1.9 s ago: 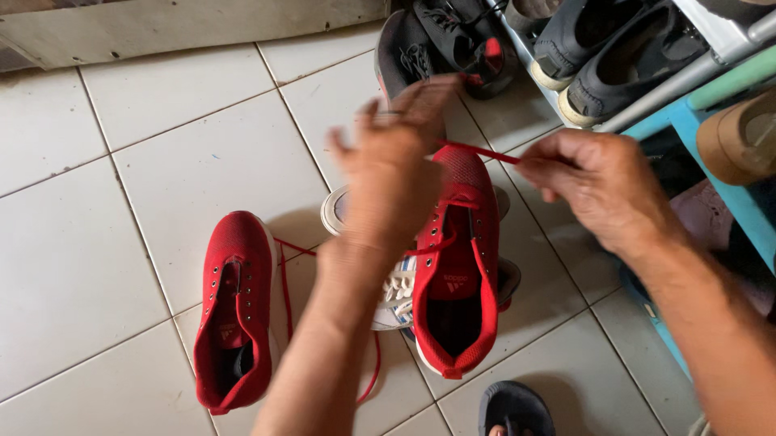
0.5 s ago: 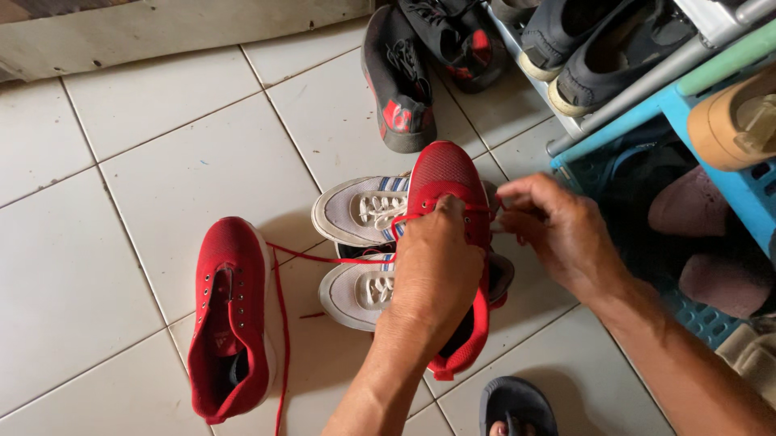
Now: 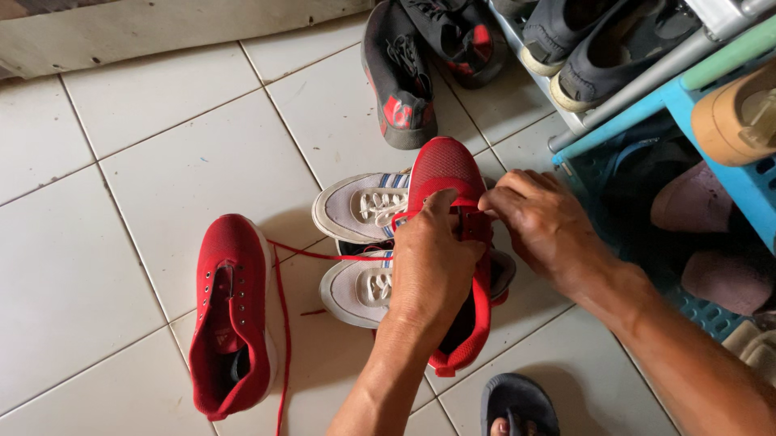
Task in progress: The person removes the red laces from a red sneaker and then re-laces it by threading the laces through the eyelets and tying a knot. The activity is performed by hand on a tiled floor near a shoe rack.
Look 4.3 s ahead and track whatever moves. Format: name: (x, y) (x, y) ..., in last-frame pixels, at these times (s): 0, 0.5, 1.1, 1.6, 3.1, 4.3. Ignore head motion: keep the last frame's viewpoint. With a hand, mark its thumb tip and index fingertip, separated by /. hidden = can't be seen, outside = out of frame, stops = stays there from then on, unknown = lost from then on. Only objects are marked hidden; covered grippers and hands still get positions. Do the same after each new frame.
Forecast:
red sneaker: (453, 249) (454, 248) (456, 249) (451, 260) (437, 249) (426, 253)
red shoelace: (376, 258) (376, 258) (376, 258) (376, 258) (334, 247) (380, 217)
left hand: (478, 242)/(454, 192) (476, 235)/(453, 187) (453, 215)/(444, 169) (447, 217)/(446, 159) (423, 221)/(412, 203) (410, 251)/(384, 266)
right hand: (512, 217)/(485, 206) (498, 214)/(475, 204) (497, 221)/(467, 178) (488, 251)/(481, 168) (466, 262)/(483, 169) (453, 271)/(466, 180)

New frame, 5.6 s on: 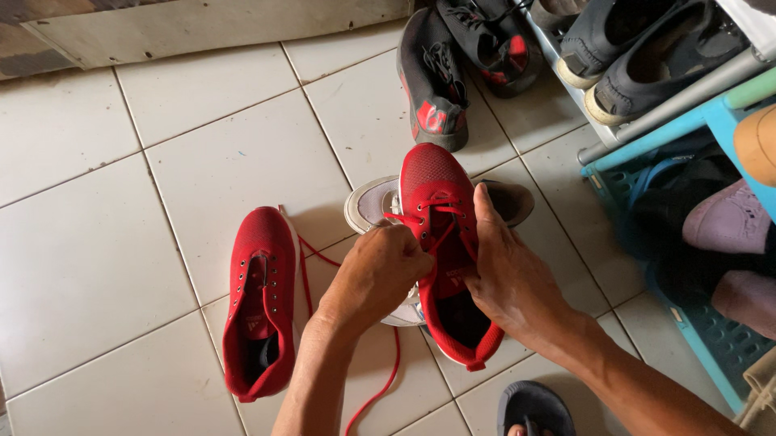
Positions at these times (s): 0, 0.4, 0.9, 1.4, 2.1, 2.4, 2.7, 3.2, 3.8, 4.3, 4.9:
red sneaker: (449, 254) (447, 252) (453, 257) (493, 240) (533, 218) (518, 224) (508, 231) (498, 245) (493, 261) stops
red shoelace: (403, 219) (401, 218) (405, 221) (433, 244) (425, 225) (419, 226) (414, 227) (418, 227) (429, 232) (436, 221) (432, 217)
left hand: (424, 261)/(406, 270) (423, 264)/(404, 274) (441, 264)/(431, 263) (439, 229)/(420, 244) (372, 187)/(373, 193) (374, 190)/(375, 196) (379, 193)/(378, 200) (395, 196)/(392, 203) (412, 209)/(408, 215) (443, 240)/(436, 238) (444, 242)/(439, 252)
right hand: (469, 278)/(487, 186) (467, 278)/(485, 186) (457, 260)/(471, 199) (530, 235)/(524, 169) (575, 218)/(584, 145) (562, 228)/(568, 153) (552, 229)/(556, 152) (528, 237)/(533, 168) (518, 256)/(528, 187) (523, 254)/(533, 183) (499, 265)/(530, 181)

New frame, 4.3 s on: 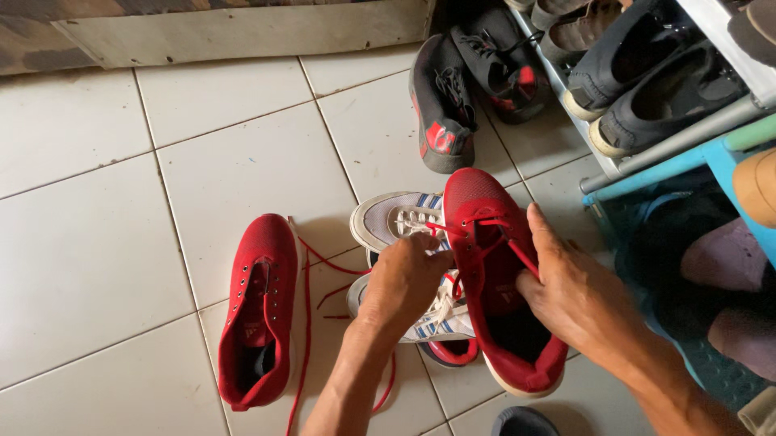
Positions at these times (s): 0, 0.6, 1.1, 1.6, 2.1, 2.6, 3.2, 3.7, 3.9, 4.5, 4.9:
red sneaker: (500, 279) (500, 276) (500, 274) (498, 274) (497, 275) (509, 226) (506, 237) (498, 262) stops
red shoelace: (444, 237) (440, 233) (443, 237) (442, 244) (442, 245) (429, 226) (446, 223) (446, 235) (446, 234) (433, 238) (433, 238)
left hand: (450, 256)/(444, 254) (451, 259)/(445, 268) (445, 237)/(456, 247) (464, 259)/(460, 281) (459, 292)/(450, 292) (482, 301)/(464, 295) (468, 280)/(455, 280) (461, 282)/(449, 290) (463, 288)/(452, 296) (464, 296)/(449, 298) (469, 280)/(450, 298)
right hand: (528, 275)/(540, 206) (504, 285)/(538, 204) (496, 292)/(532, 197) (498, 293)/(531, 204) (511, 293)/(530, 208) (551, 265)/(560, 199) (544, 268)/(559, 202) (539, 278)/(539, 212) (534, 286)/(540, 217) (519, 278)/(538, 211) (518, 277)/(536, 208)

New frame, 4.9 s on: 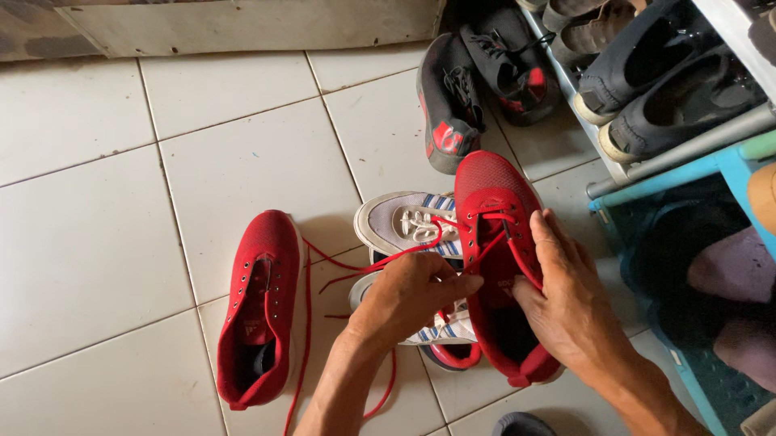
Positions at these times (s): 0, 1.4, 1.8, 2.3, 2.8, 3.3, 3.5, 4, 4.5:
red shoelace: (439, 239) (437, 218) (407, 206) (402, 196) (403, 195) (431, 214) (422, 197) (482, 202) (485, 210)
left hand: (475, 282)/(455, 299) (411, 191)/(423, 178) (367, 179)/(375, 183) (416, 197)/(425, 203) (402, 194)/(392, 190) (470, 253)/(467, 262) (490, 237)/(487, 241) (480, 211)/(465, 203) (470, 211)/(459, 200)
right hand: (523, 280)/(543, 211) (514, 276)/(535, 209) (516, 265)/(538, 211) (515, 262)/(532, 216) (513, 267)/(529, 217) (514, 259)/(527, 207) (505, 246)/(499, 193) (511, 218)/(499, 192) (519, 209)/(501, 179)

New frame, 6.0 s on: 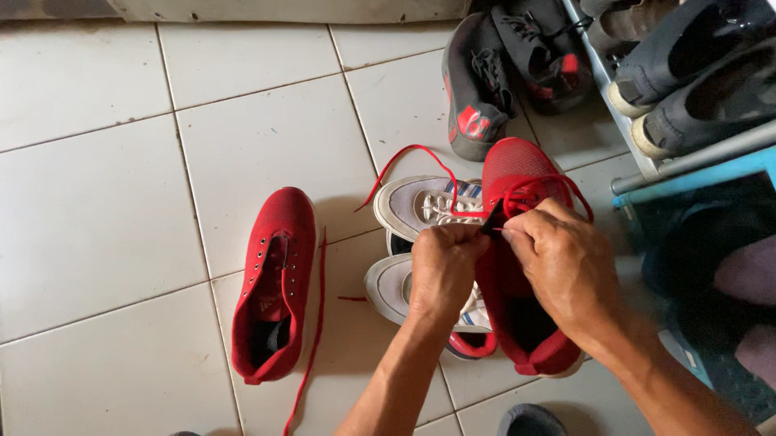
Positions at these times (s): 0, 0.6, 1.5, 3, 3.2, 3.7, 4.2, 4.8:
red shoelace: (485, 216) (480, 213) (434, 228) (463, 208) (445, 195) (477, 117) (578, 203) (507, 260)
left hand: (485, 240)/(485, 235) (482, 221)/(483, 228) (353, 211)/(350, 184) (440, 196)/(446, 197) (381, 154)/(390, 152) (489, 178)/(493, 181) (517, 238)/(510, 237) (531, 202)/(531, 217)
right hand: (506, 231)/(510, 229) (507, 225)/(505, 216) (521, 224)/(496, 214) (558, 220)/(551, 173) (558, 221)/(550, 175) (550, 211)/(535, 196) (649, 163)/(632, 164) (514, 240)/(502, 233)

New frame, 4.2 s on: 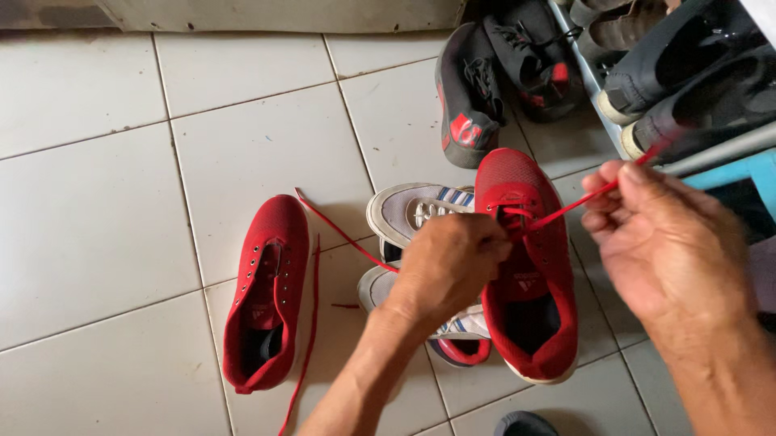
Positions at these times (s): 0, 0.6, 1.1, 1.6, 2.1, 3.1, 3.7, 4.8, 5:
red shoelace: (565, 211) (497, 266) (483, 261) (483, 234) (411, 251) stops
left hand: (507, 245)/(500, 244) (518, 210)/(519, 225) (483, 180)/(487, 191) (475, 206)/(480, 202) (505, 224)/(506, 221) (513, 246)/(507, 239) (514, 246)/(508, 234) (515, 241)/(514, 232) (519, 239)/(518, 229)
right hand: (631, 171)/(615, 172) (503, 247)/(493, 240) (491, 257)/(491, 243) (523, 259)/(547, 213) (574, 226)/(564, 219) (578, 229)/(558, 225) (573, 226)/(556, 225) (566, 229)/(549, 224) (568, 230)/(547, 225)

